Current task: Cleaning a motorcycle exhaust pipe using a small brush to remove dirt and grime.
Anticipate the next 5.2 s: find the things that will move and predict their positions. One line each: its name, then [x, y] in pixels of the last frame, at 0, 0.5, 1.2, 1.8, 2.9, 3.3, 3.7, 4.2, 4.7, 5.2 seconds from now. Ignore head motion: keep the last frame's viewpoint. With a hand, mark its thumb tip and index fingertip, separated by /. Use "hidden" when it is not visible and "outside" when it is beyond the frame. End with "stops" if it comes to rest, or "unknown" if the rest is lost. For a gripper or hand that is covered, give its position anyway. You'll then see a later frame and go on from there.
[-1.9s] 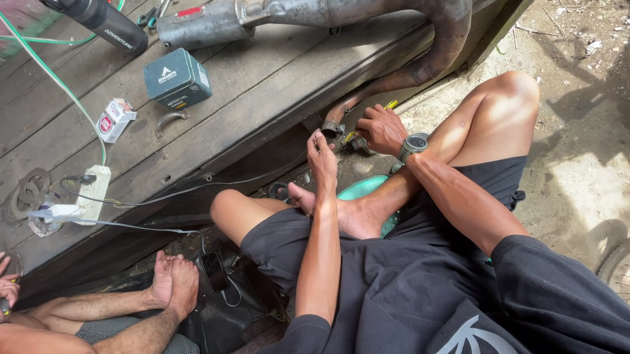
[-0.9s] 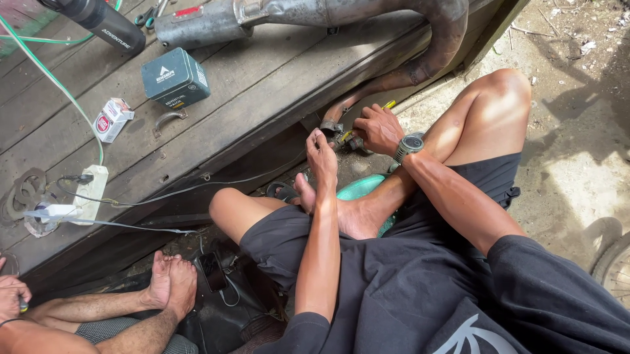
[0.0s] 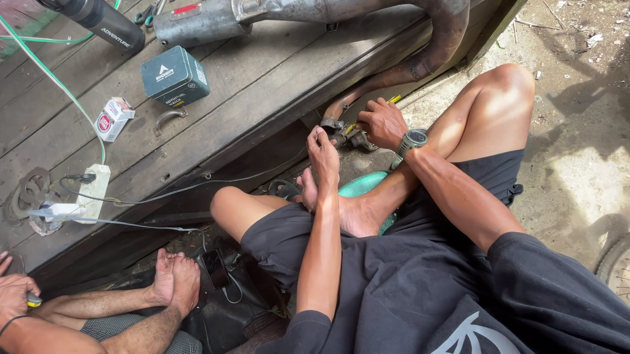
small yellow brush: [392, 101] [395, 98] [388, 101] [385, 104] [350, 116] [351, 119] [354, 114] [349, 112] [354, 110] [355, 113]
right hand: [356, 127]/[365, 124] [359, 122]/[367, 120] [353, 129]/[362, 125] [351, 134]/[361, 129] [354, 125]/[353, 120] [353, 127]/[352, 121] [355, 122]/[355, 114] [355, 122]/[351, 114] [361, 119]/[351, 108] [364, 120]/[353, 113]

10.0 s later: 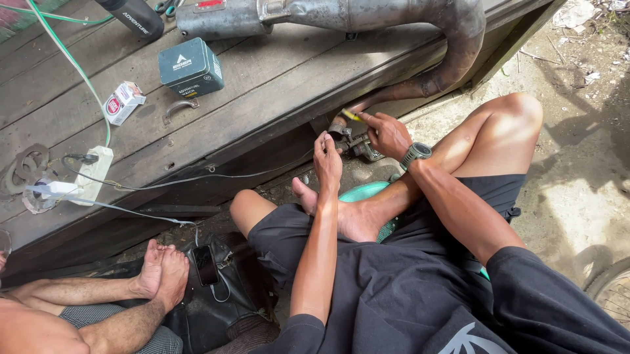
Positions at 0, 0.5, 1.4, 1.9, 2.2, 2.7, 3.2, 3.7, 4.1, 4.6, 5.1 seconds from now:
small yellow brush: [355, 117] [358, 115] [356, 117] [358, 118] [357, 118] [353, 122] [353, 122] [391, 95] [391, 51] [391, 55] [417, 35]
left hand: [328, 137]/[327, 132] [328, 136]/[327, 133] [329, 137]/[327, 133] [330, 136]/[327, 132] [329, 136]/[327, 132] [329, 135]/[327, 131] [329, 135]/[327, 131] [325, 128]/[325, 120] [321, 114]/[327, 102] [309, 120]/[315, 115] [336, 71]/[340, 69]
right hand: [368, 127]/[360, 117] [370, 128]/[363, 116] [367, 128]/[361, 118] [367, 125]/[364, 121] [365, 127]/[365, 123] [362, 130]/[357, 121] [362, 129]/[357, 121] [402, 104]/[397, 91] [412, 57]/[410, 42] [418, 55]/[415, 50] [430, 42]/[429, 29]

